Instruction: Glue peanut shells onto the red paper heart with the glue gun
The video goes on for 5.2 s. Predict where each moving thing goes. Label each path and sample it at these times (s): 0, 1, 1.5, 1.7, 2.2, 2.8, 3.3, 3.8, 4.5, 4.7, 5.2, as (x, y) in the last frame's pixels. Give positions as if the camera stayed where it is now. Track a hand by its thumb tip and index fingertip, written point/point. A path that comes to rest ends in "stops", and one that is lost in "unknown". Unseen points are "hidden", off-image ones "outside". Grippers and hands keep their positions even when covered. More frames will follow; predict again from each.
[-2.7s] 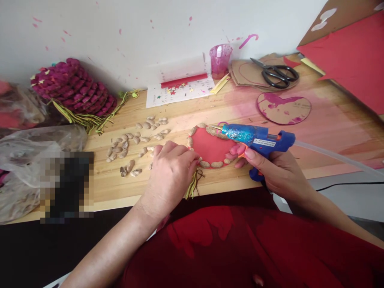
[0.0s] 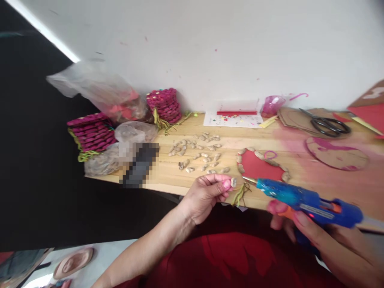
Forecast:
blue hot glue gun: hidden (305, 207) (304, 208) (305, 207) (304, 206) (302, 212) (304, 214) (304, 213) (300, 205) (322, 185) (319, 171)
small peanut shell piece: (233, 182) (242, 185) (242, 186) (242, 186) (242, 185) (238, 180) (240, 182) (239, 182) (239, 179) (241, 176) (252, 175)
left hand: (235, 182)/(231, 182) (247, 188)/(239, 189) (246, 189)/(238, 189) (246, 189)/(238, 188) (246, 190)/(237, 187) (241, 186)/(233, 184) (245, 187)/(234, 186) (243, 187)/(233, 186) (244, 184)/(234, 181) (244, 178)/(237, 175) (251, 174)/(258, 174)

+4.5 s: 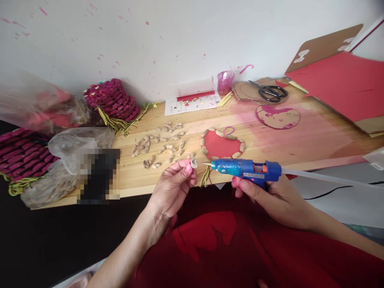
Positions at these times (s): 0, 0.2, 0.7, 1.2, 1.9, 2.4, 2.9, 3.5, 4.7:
blue hot glue gun: (246, 170) (260, 149) (260, 136) stops
small peanut shell piece: (194, 163) (197, 160) (211, 155) stops
left hand: (196, 167)/(192, 166) (198, 161)/(195, 159) (209, 154)/(215, 153) (208, 154)/(213, 154) (207, 153)/(212, 154) (206, 153)/(213, 152) (202, 151)/(211, 150) (208, 151)/(214, 153) (206, 151)/(213, 152)
right hand: (239, 181)/(238, 191) (250, 157)/(243, 165) (251, 142)/(241, 147) (250, 143)/(242, 150) (250, 143)/(245, 157) (250, 144)/(244, 157) (248, 143)/(239, 149) stops

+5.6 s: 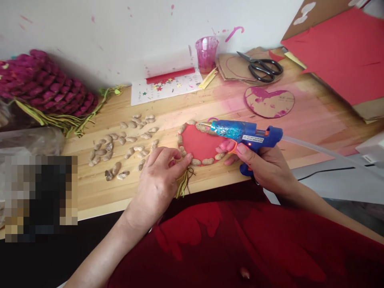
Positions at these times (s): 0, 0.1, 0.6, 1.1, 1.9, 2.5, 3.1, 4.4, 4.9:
blue hot glue gun: (247, 136) (245, 134) (248, 132) (255, 128) (256, 129) (254, 127) (253, 123) (250, 122) (261, 120)
left hand: (181, 165)/(193, 158) (183, 166)/(194, 159) (180, 165)/(191, 161) (183, 164)/(191, 160) (184, 164)/(192, 158) (188, 166)/(189, 163) (188, 171)/(188, 169) (190, 175)/(191, 162) (179, 176)/(193, 162)
right hand: (235, 145)/(225, 150) (235, 145)/(226, 150) (240, 141)/(231, 148) (246, 137)/(236, 146) (246, 138)/(235, 147) (241, 136)/(237, 141) (249, 129)/(249, 136) (247, 129)/(237, 138) (254, 128)/(246, 139)

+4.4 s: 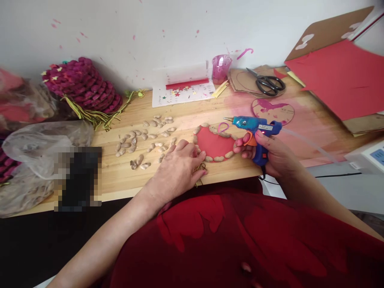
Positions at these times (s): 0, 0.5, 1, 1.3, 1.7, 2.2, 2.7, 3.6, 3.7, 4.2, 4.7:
blue hot glue gun: (258, 128) (267, 127) (263, 117) (258, 115) (256, 112) (248, 107) (247, 112) (261, 108) (264, 108) (263, 107) (259, 109)
left hand: (203, 169)/(204, 159) (195, 169)/(206, 159) (204, 170)/(206, 155) (204, 167)/(207, 154) (204, 163)/(207, 151) (200, 160)/(204, 150) (202, 160)/(203, 151) (200, 139)/(202, 139) (203, 119)/(204, 121) (210, 106)/(212, 109) (141, 97)/(146, 98)
right hand: (255, 133)/(246, 141) (261, 133)/(253, 141) (257, 123)/(250, 131) (253, 117)/(247, 128) (252, 111)/(244, 125) (244, 109)/(240, 120) (241, 115)/(236, 125) (257, 108)/(248, 120) (262, 107)/(251, 119) (261, 107)/(251, 118) (253, 110)/(248, 118)

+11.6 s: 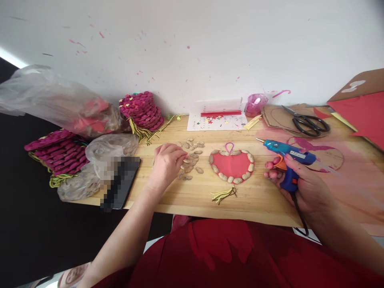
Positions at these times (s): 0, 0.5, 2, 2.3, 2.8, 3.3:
blue hot glue gun: (289, 154) (288, 153) (283, 152) (292, 159) (287, 161) (288, 161)
red paper heart with tassel: (232, 166) (232, 166) (233, 175) stops
small peanut shell piece: (231, 179) (231, 179) (230, 190) (229, 193) stops
left hand: (186, 155)/(188, 155) (189, 155)/(192, 155) (213, 176)/(217, 161) (191, 158)/(192, 161) (188, 155)/(195, 159) (190, 158)/(189, 158)
right hand: (282, 157)/(276, 160) (282, 156)/(276, 161) (275, 152)/(268, 155) (281, 159)/(272, 164) (275, 164)/(267, 169) (275, 164)/(268, 168)

